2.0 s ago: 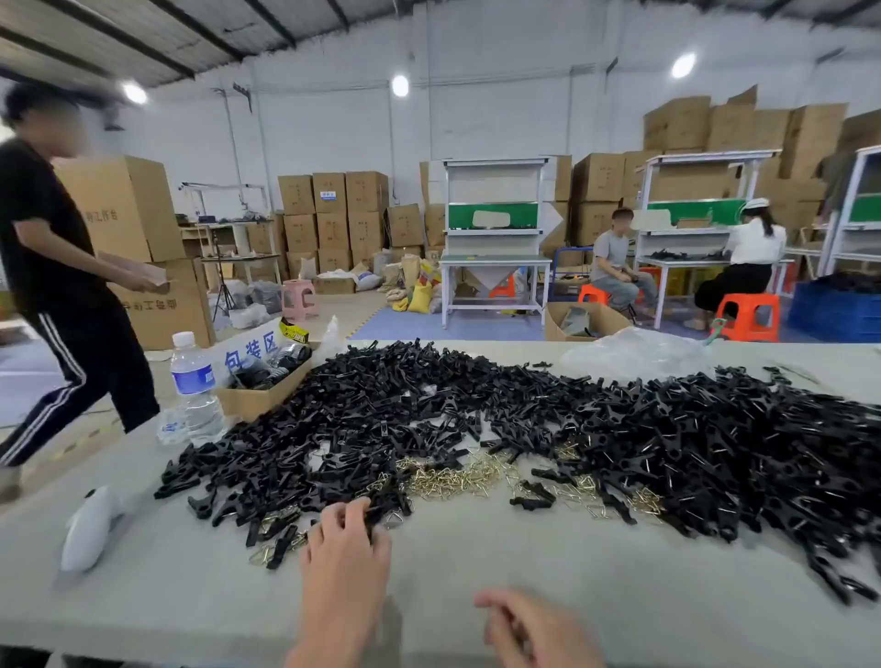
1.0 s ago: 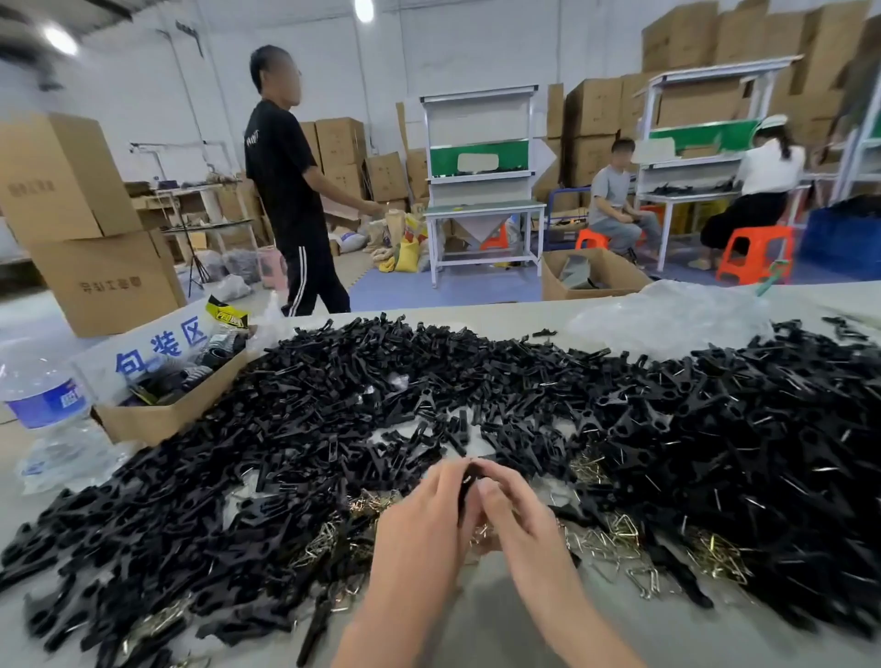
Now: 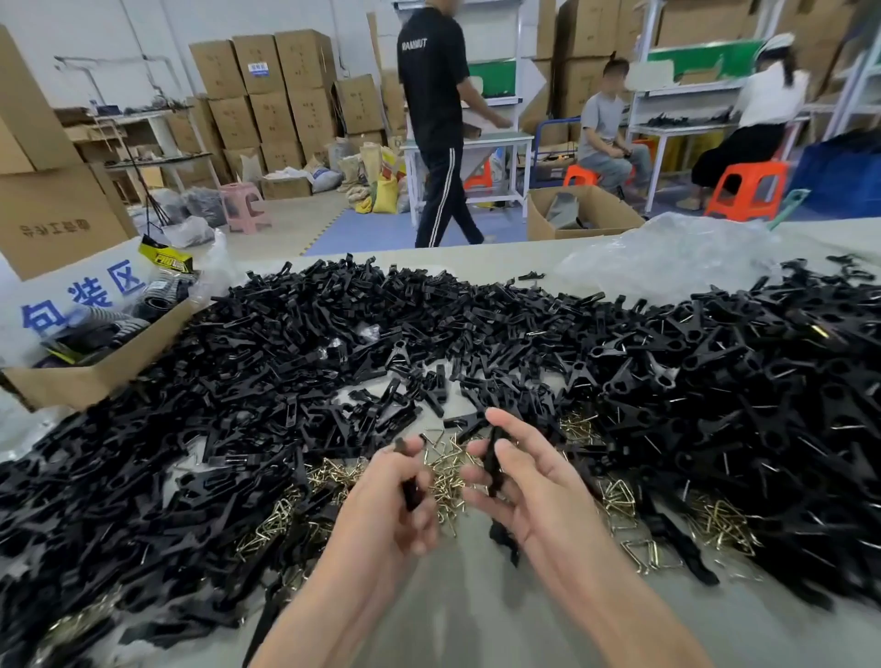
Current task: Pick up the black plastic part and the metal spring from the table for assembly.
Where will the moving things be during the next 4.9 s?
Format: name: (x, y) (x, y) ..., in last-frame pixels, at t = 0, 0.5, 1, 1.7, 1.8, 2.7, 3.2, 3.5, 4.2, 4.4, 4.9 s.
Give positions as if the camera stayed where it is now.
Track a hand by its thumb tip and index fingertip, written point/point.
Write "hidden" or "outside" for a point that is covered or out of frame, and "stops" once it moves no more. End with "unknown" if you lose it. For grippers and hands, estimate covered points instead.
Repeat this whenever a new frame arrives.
black plastic clip half: (494, 456) (482, 451) (480, 452) (480, 454) (482, 453) (475, 447) (478, 454) (510, 433) (519, 429) (518, 428) (487, 446)
black plastic clip half: (409, 482) (435, 452) (446, 440) (419, 448) (438, 447) (459, 445) (462, 452) hidden hidden hidden hidden
left hand: (422, 462)/(428, 447) (435, 456)/(460, 447) (448, 459)/(464, 438) (440, 465)/(439, 425) (453, 470)/(432, 417) (466, 473)/(477, 445) (470, 485)/(484, 464) (491, 502)/(463, 443) (444, 475)/(443, 481) (443, 464)/(443, 476) (428, 457)/(454, 441)
right hand: (495, 449)/(484, 418) (478, 454)/(470, 420) (478, 453)/(468, 423) (476, 456)/(470, 426) (477, 455)/(471, 425) (472, 464)/(474, 435) (463, 470)/(454, 450) (486, 446)/(499, 429) (502, 437)/(523, 415) (500, 437)/(521, 415) (481, 463)/(484, 432)

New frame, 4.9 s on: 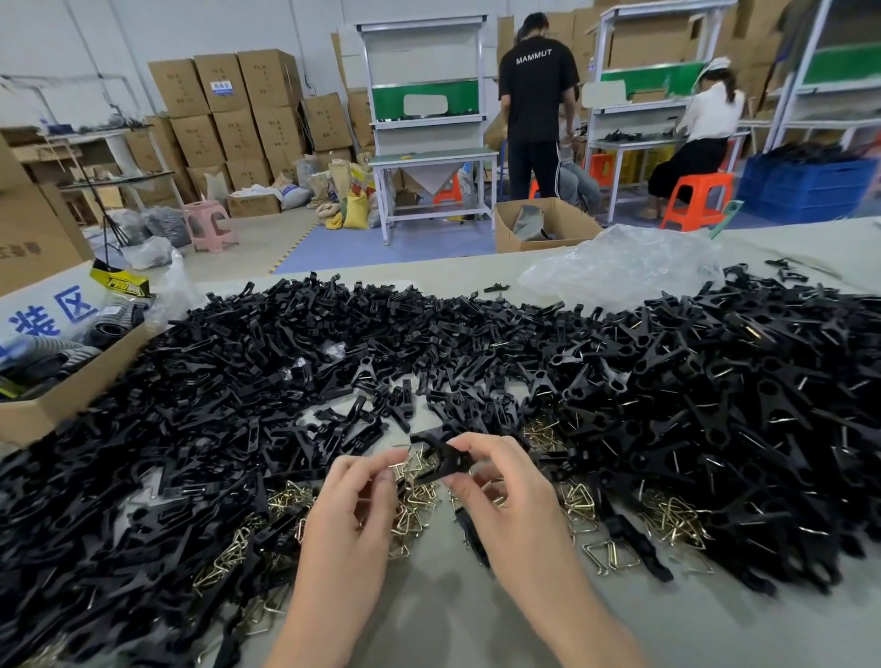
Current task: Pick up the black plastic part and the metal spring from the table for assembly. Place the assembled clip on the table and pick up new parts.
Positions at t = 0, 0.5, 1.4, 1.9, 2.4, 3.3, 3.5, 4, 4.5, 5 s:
black plastic clip half: (446, 460) (437, 475) (441, 470) (432, 475) (425, 501) (395, 523) (401, 532) (566, 369) hidden hidden
brass wire spring: (399, 466) (413, 478) (409, 496) (409, 478) hidden hidden hidden hidden hidden hidden
left hand: (389, 474)/(414, 457) (403, 470)/(413, 465) (390, 472)/(395, 471) (398, 472)/(403, 477) (424, 503)/(429, 512) (433, 516)/(432, 543) (436, 520)/(439, 547) (407, 481)/(417, 459) (397, 511)/(377, 511) (397, 477)/(387, 480)
right hand: (442, 477)/(442, 446) (442, 485)/(434, 454) (448, 481)/(444, 448) (435, 491)/(436, 455) (430, 508)/(413, 486) (392, 551)/(380, 484) (399, 562)/(376, 504) (543, 374)/(533, 370) (430, 498)/(428, 456) (431, 496)/(424, 471)

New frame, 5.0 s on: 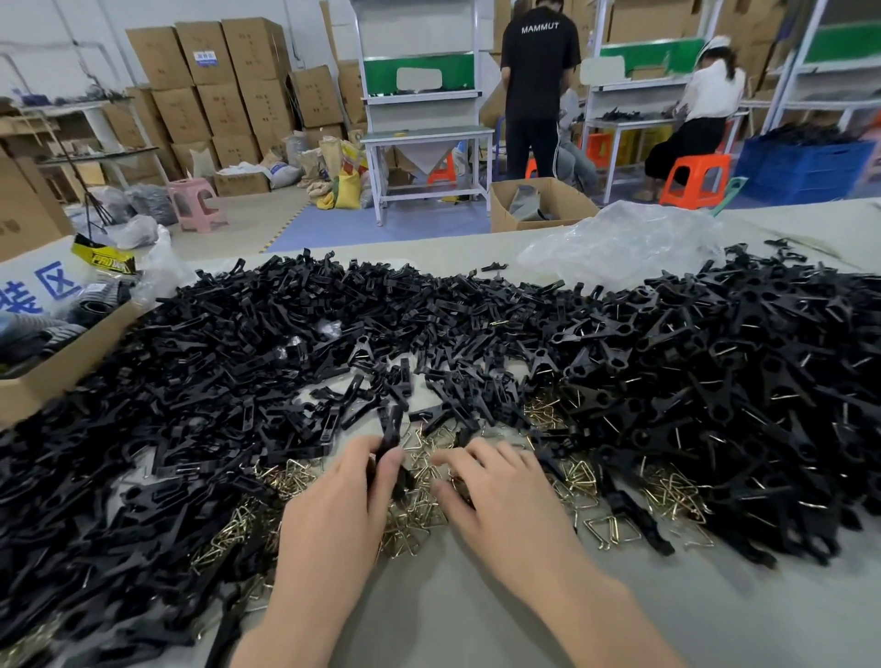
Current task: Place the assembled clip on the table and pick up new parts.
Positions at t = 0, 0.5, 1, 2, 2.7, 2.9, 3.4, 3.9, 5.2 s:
black plastic clip half: (390, 441) (434, 443) (469, 425) (453, 433) (446, 441) (445, 443) (459, 433) (501, 401) (449, 452)
black plastic clip half: hidden hidden (399, 450) (422, 432) (429, 440) (430, 441) hidden hidden hidden
left hand: (399, 454)/(387, 458) (433, 470)/(435, 430) (405, 453)/(417, 439) (395, 446)/(421, 424) (427, 468)/(426, 445) (428, 464)/(430, 443) (424, 473)/(442, 439) (421, 497)/(414, 498) (401, 450)/(412, 447)
right hand: (434, 473)/(425, 449) (427, 450)/(433, 438) (474, 428)/(477, 413) (444, 461)/(439, 419) (434, 468)/(439, 430) (432, 469)/(438, 435) (443, 461)/(451, 439) (482, 427)/(496, 410) (434, 476)/(435, 436)

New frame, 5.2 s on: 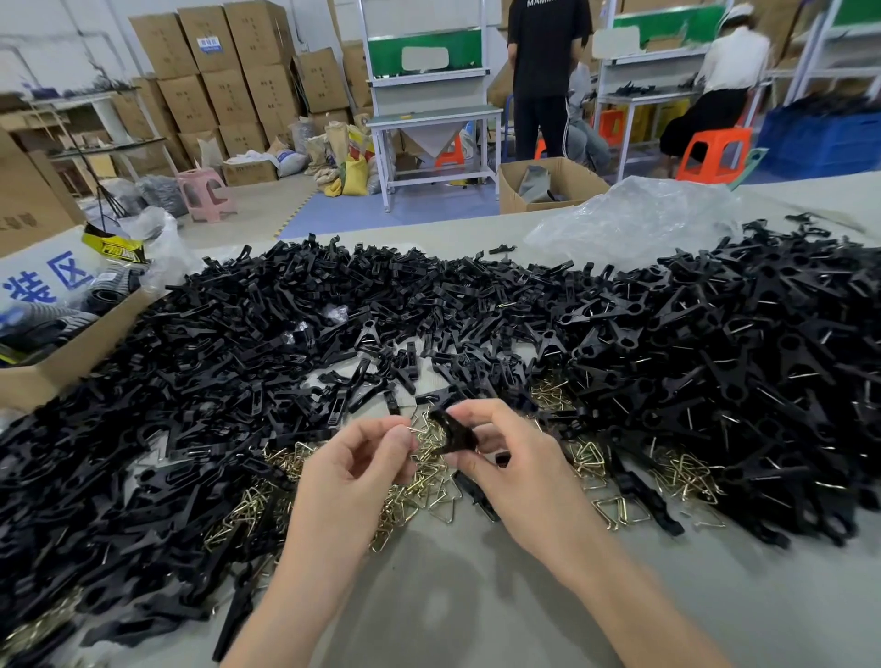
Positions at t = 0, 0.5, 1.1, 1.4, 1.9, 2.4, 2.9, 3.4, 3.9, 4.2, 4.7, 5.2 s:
black plastic clip half: (454, 432) (446, 449) (442, 456) (434, 479) (445, 486) (459, 447) hidden hidden hidden hidden hidden hidden
black plastic clip half: hidden hidden hidden hidden hidden hidden (382, 444) (457, 418) (486, 414) (475, 420) (462, 428) (459, 426)
black plastic clip half: hidden hidden hidden hidden hidden hidden hidden hidden (409, 442) (405, 411) (439, 417) (447, 421)
left hand: (406, 431)/(417, 428) (412, 437)/(418, 453) (434, 447)/(425, 474) (463, 486)/(469, 491) (463, 481)/(468, 502) (458, 454)/(485, 461) (416, 459)/(412, 439) (427, 455)/(449, 439) (413, 435)/(433, 422) (401, 429)/(418, 395) (436, 447)/(437, 413) (435, 442)/(451, 430)
right hand: (440, 457)/(439, 417) (447, 463)/(431, 426) (444, 467)/(429, 433) (444, 496)/(409, 462) (447, 506)/(405, 478) (441, 471)/(428, 440) (510, 396)/(493, 381) (459, 424)/(444, 399) (490, 410)/(475, 398) (465, 430)/(452, 406) (442, 446)/(432, 424) (446, 445)/(438, 426)

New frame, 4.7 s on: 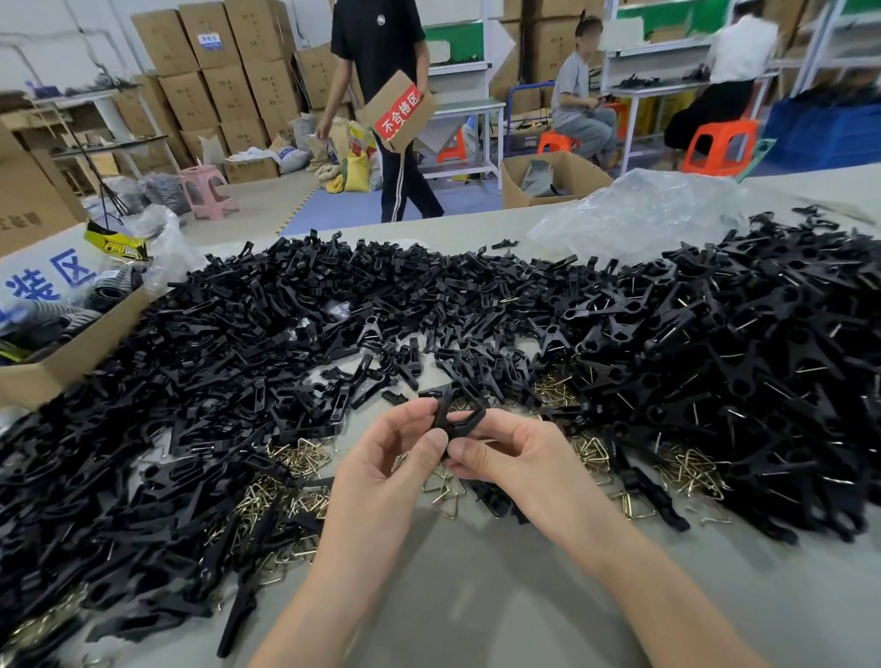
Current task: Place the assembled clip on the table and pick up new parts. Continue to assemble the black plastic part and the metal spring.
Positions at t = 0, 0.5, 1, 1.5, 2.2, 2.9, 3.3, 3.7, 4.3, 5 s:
black plastic clip half: (465, 423) (462, 421) (519, 374) (493, 401) (449, 448) (450, 482) (458, 481) (492, 393) hidden hidden
black plastic clip half: hidden hidden hidden hidden hidden hidden hidden (495, 489) (485, 479) (506, 398)
left hand: (439, 442)/(440, 409) (438, 438)/(454, 425) (462, 501)/(452, 471) (407, 444)/(433, 432) (419, 440)/(426, 443) (471, 476)/(486, 474) (473, 465)/(481, 490) (463, 443)/(468, 421) (406, 471)/(386, 472) (387, 424)/(394, 452)
right hand: (445, 442)/(435, 419) (449, 441)/(441, 421) (497, 397)/(493, 378) (477, 422)/(473, 391) (454, 463)/(440, 431) (449, 481)/(409, 465) (439, 507)/(408, 446) (483, 404)/(486, 381) (449, 479)/(455, 444) (505, 394)/(482, 392)

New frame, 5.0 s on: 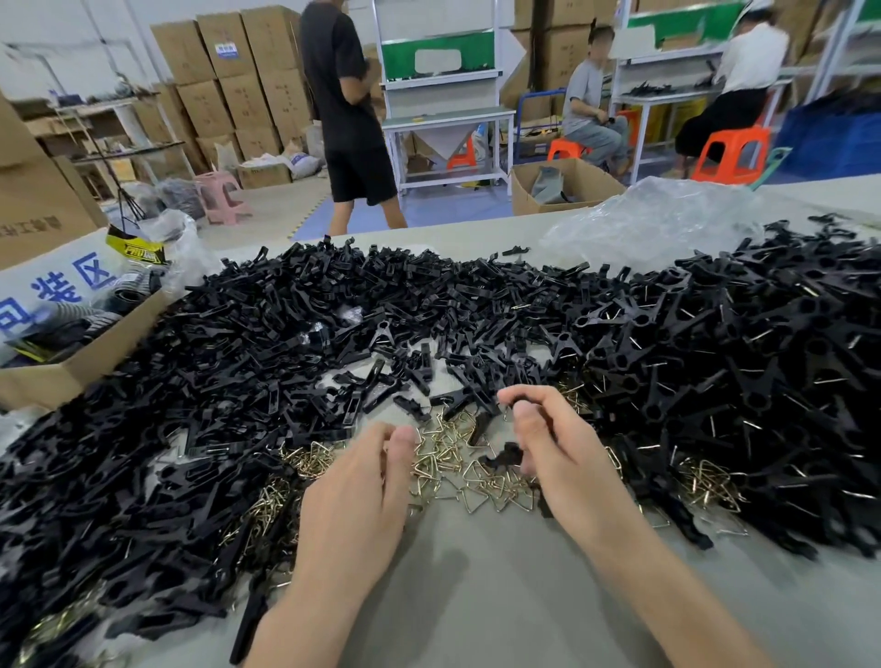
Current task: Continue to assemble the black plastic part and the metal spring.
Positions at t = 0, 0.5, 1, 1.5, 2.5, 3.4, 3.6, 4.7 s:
black plastic clip half: (520, 405) (498, 414) (489, 429) (484, 425) (485, 426) (495, 417) (473, 436) (444, 477)
black plastic clip half: hidden hidden (400, 474) (434, 425) (475, 419) hidden hidden hidden
left hand: (401, 430)/(407, 457) (366, 465)/(375, 383) (405, 430)/(427, 424) (428, 439)/(432, 416) (469, 455)/(483, 418) (433, 451)/(437, 453) (414, 435)/(420, 430) (465, 482)/(483, 466)
right hand: (518, 401)/(496, 399) (483, 426)/(472, 399) (467, 447)/(468, 422) (462, 451)/(458, 410) (466, 446)/(458, 419) (485, 424)/(491, 385) (458, 459)/(454, 412) (446, 492)/(426, 456)

